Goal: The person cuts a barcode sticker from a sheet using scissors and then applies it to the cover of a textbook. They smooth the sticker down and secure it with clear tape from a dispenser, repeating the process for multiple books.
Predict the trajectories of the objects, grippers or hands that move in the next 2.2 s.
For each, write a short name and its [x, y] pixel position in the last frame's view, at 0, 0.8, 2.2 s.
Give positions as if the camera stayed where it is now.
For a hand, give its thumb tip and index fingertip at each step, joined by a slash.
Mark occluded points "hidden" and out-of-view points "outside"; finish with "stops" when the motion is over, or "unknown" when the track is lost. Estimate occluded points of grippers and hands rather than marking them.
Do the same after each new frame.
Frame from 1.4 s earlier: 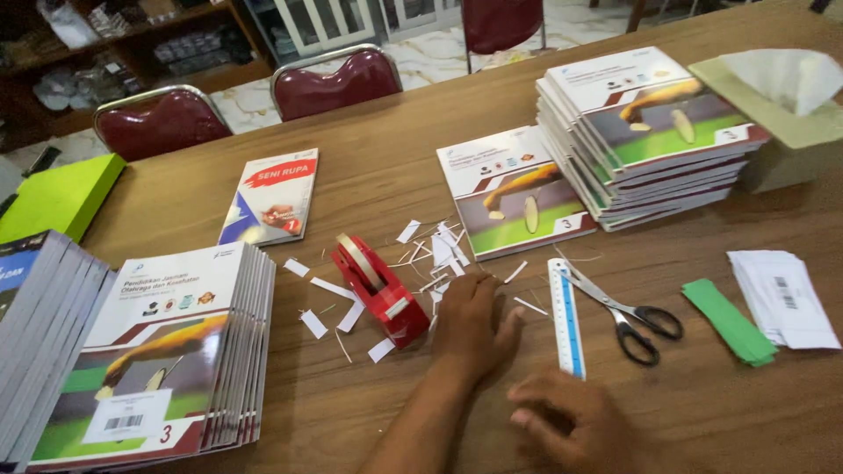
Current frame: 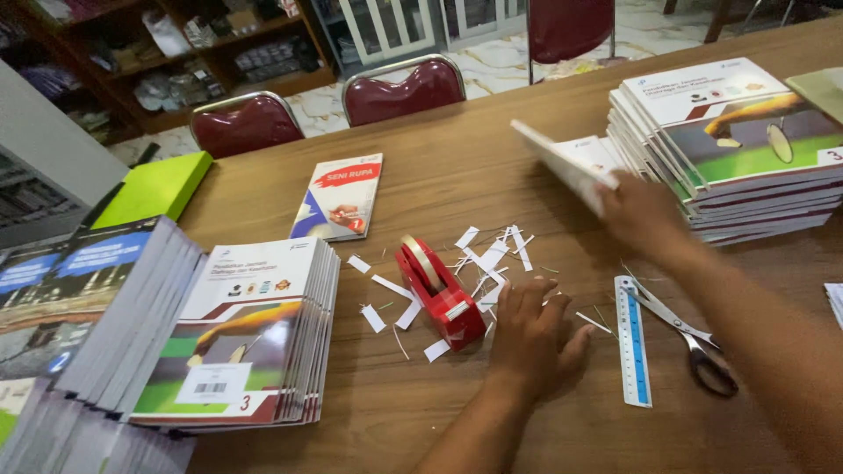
textbook with badminton cover: [577, 169] outside outside
left hand: [586, 330]/[570, 301] outside outside/[756, 418]
right hand: [603, 187]/[610, 198] outside outside

